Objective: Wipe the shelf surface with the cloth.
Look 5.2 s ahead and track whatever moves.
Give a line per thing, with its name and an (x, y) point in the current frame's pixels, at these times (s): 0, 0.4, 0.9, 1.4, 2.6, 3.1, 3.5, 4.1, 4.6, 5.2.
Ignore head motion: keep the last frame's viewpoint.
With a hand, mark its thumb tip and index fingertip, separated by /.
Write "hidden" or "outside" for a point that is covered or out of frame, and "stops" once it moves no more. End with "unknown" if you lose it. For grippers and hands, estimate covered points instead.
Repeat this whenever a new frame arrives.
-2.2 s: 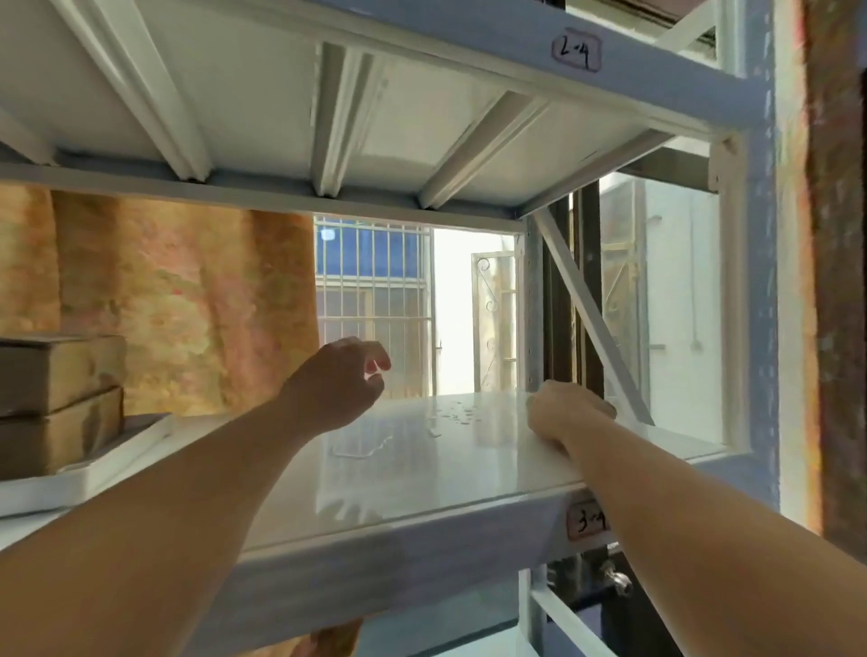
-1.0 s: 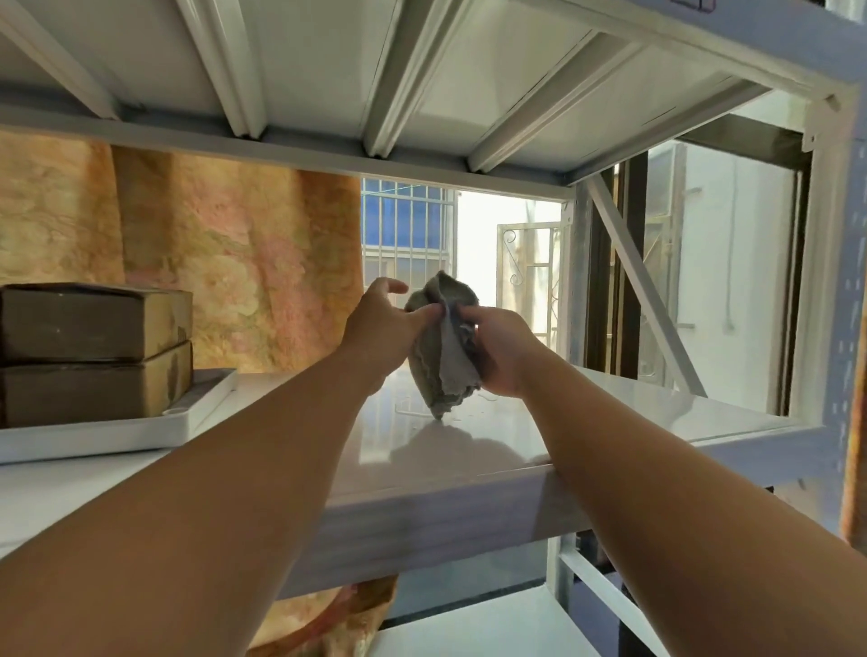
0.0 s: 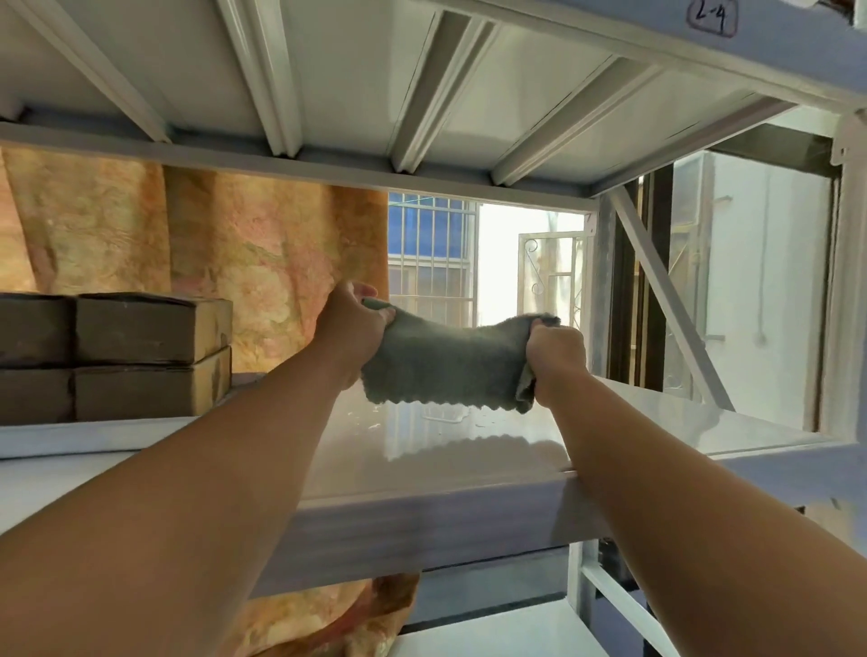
gray-green cleaning cloth: (454, 363) (422, 357) (404, 428) (327, 436) (328, 462) (311, 431) (319, 402) (336, 389) (343, 401) (354, 434)
left hand: (386, 303)/(376, 287) (358, 310)/(366, 298) (318, 350)/(323, 347) (328, 356)/(334, 359) (356, 352)/(363, 357) (356, 336)/(368, 347) (337, 339)/(347, 351) (335, 353)/(339, 362) (339, 354)/(341, 363) (353, 342)/(355, 352)
right hand: (538, 319)/(533, 334) (502, 337)/(488, 349) (402, 372)/(390, 371) (320, 423)/(323, 409) (325, 441)/(305, 431) (317, 413)/(307, 406) (317, 386)/(318, 384) (319, 368)/(336, 376) (337, 386)/(348, 384) (343, 418)/(338, 406)

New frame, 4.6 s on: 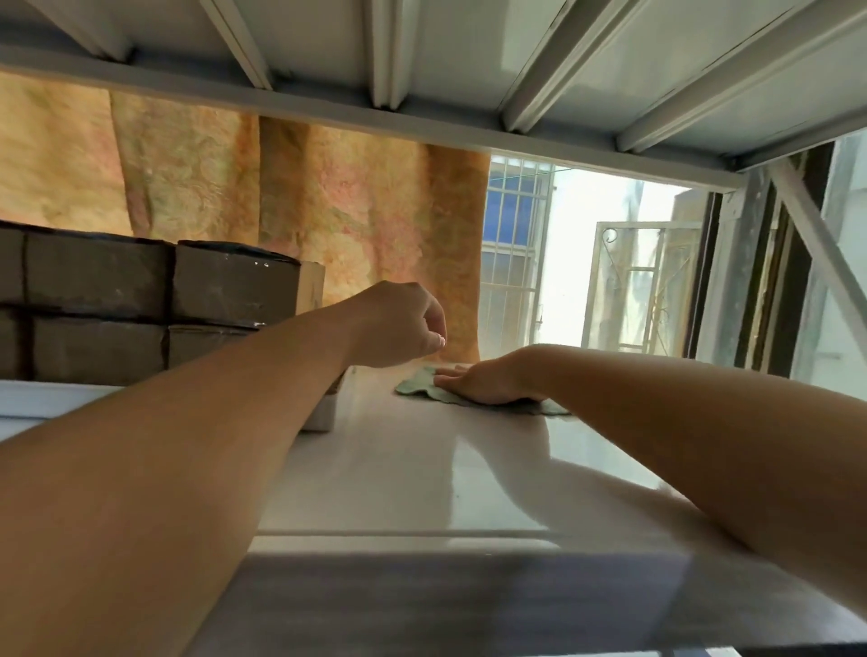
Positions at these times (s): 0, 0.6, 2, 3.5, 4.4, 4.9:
gray-green cleaning cloth: (433, 389) (460, 433) (653, 438) (450, 429) (596, 405) (665, 412)
left hand: (449, 335)/(448, 346) (470, 322)/(467, 334) (552, 368)/(552, 382) (558, 294)/(556, 338) (632, 338)/(628, 355) (606, 337)/(605, 354)
right hand: (433, 371)/(439, 370) (457, 414)/(442, 396) (681, 433)/(663, 416) (439, 402)/(439, 388) (615, 391)/(604, 384) (689, 402)/(700, 401)

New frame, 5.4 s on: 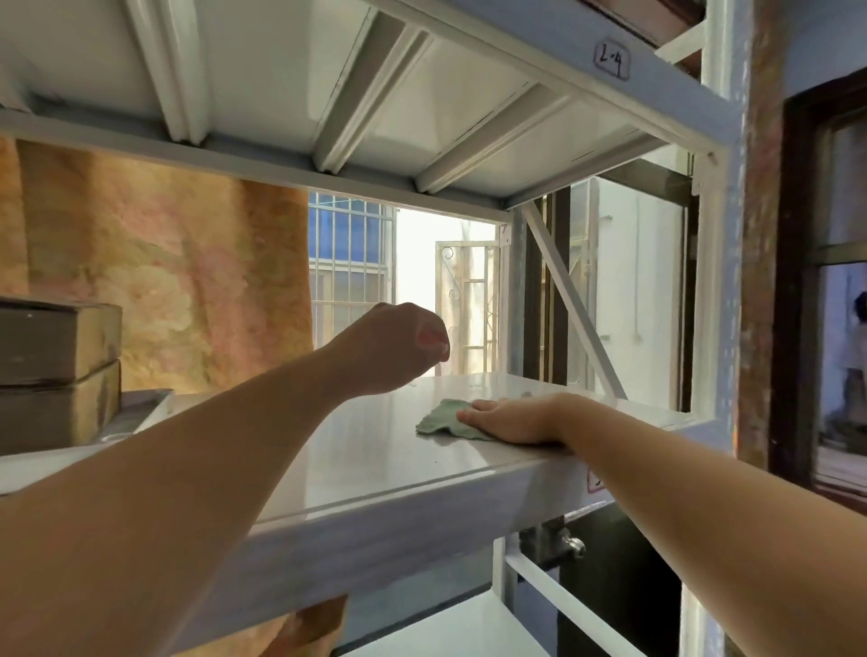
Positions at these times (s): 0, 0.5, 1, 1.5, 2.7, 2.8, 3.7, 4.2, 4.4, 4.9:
gray-green cleaning cloth: (450, 421) (331, 461) (352, 457) (476, 399) (349, 393) (353, 391) (487, 384) (523, 393) (524, 400) (460, 432)
left hand: (446, 339)/(448, 349) (465, 309)/(439, 359) (422, 350)/(445, 373) (442, 336)/(453, 349) (365, 358)/(369, 370) (371, 358)/(374, 370) (384, 368)/(390, 379) (479, 365)/(483, 369) (501, 342)/(505, 340) (459, 315)/(454, 340)
right hand: (450, 411)/(465, 405) (333, 450)/(357, 422) (369, 441)/(373, 417) (496, 393)/(487, 385) (355, 377)/(360, 380) (362, 376)/(372, 383) (493, 371)/(503, 375) (532, 383)/(553, 385) (529, 394)/(542, 386) (468, 424)/(444, 392)

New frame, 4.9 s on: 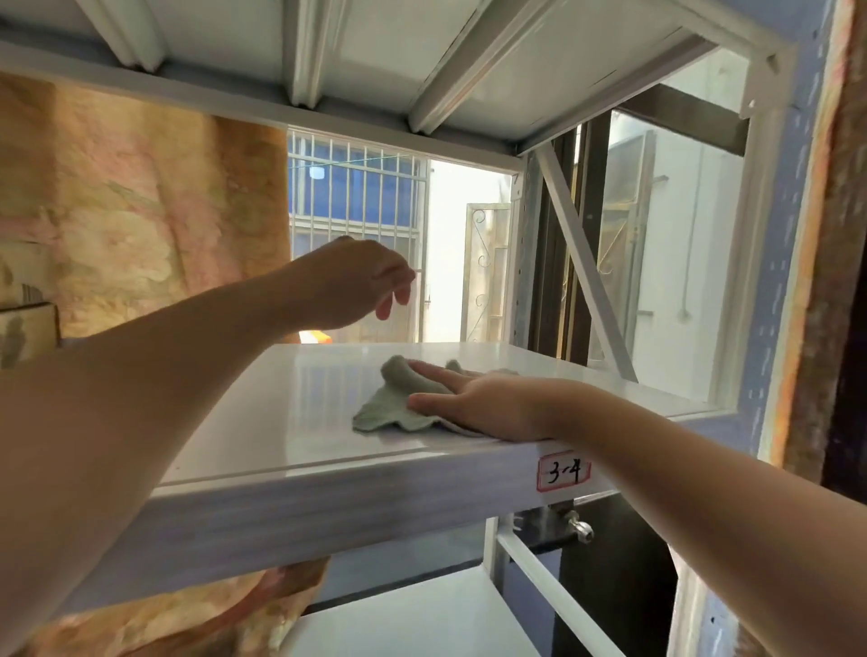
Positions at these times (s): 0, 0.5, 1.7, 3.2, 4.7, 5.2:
gray-green cleaning cloth: (400, 405) (230, 442) (289, 347) (152, 426) (441, 394) (471, 388)
left hand: (410, 267)/(408, 299) (336, 301)/(352, 315) (251, 290)/(248, 288) (285, 315)/(280, 321) (453, 338)/(451, 347) (464, 330)/(470, 342)
right hand: (403, 397)/(392, 358) (212, 410)/(199, 391) (297, 342)/(307, 348) (179, 379)/(177, 366) (448, 387)/(451, 372) (483, 374)/(495, 367)

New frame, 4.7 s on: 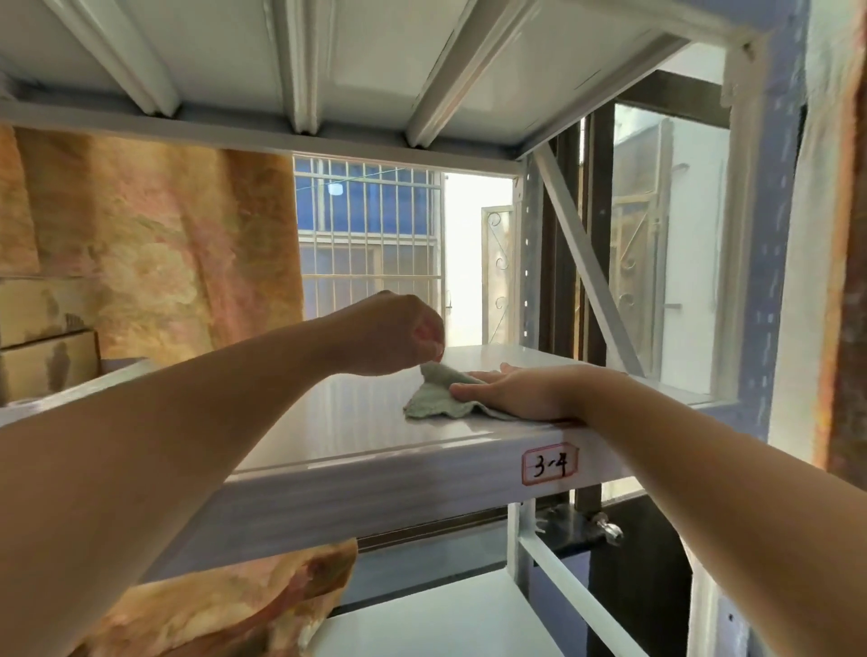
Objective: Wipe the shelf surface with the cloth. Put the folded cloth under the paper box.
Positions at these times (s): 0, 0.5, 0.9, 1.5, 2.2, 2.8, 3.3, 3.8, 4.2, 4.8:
gray-green cleaning cloth: (440, 396) (471, 389) (473, 378) (455, 362) (450, 349) (363, 383) (301, 443) (369, 438) (363, 372) (333, 343)
left hand: (445, 342)/(445, 350) (459, 333)/(466, 345) (469, 331)/(474, 346) (439, 321)/(443, 330) (418, 327)/(416, 343) (439, 282)/(438, 294) (367, 334)/(377, 338) (319, 419)/(292, 425) (304, 345)/(288, 354) (280, 325)/(288, 315)
right hand: (444, 388)/(451, 374) (479, 375)/(497, 367) (474, 367)/(502, 378) (456, 350)/(482, 357) (444, 340)/(462, 337) (374, 371)/(408, 364) (298, 411)/(320, 394) (443, 392)/(446, 388) (442, 310)/(437, 297) (367, 259)/(365, 254)

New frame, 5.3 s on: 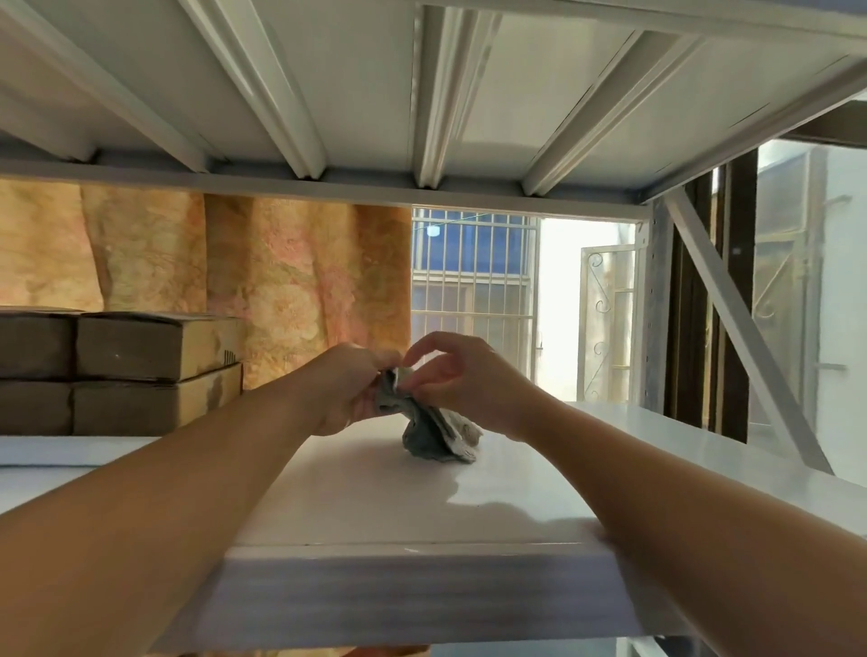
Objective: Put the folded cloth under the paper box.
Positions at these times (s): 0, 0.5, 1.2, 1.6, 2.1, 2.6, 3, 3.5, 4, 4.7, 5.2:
gray-green cleaning cloth: (433, 424) (440, 397) (456, 375) (449, 393) (445, 386) (432, 362) (435, 372) (441, 385) (449, 348) (442, 342) (432, 357)
left hand: (407, 357)/(414, 372) (414, 365)/(435, 354) (417, 356)/(405, 357) (442, 372)/(448, 364) (419, 361)/(438, 360) (412, 345)/(440, 345) (426, 368)/(424, 339) (430, 354)/(450, 340) (416, 334)/(419, 322) (403, 343)/(422, 326) (384, 353)/(407, 345)
right hand: (414, 394)/(402, 373) (442, 366)/(438, 367) (478, 344)/(468, 346) (457, 348)/(449, 344) (462, 359)/(445, 348) (469, 369)/(427, 366) (474, 374)/(434, 378) (429, 419)/(424, 380) (463, 355)/(462, 338) (477, 354)/(449, 324) (472, 370)/(462, 363)

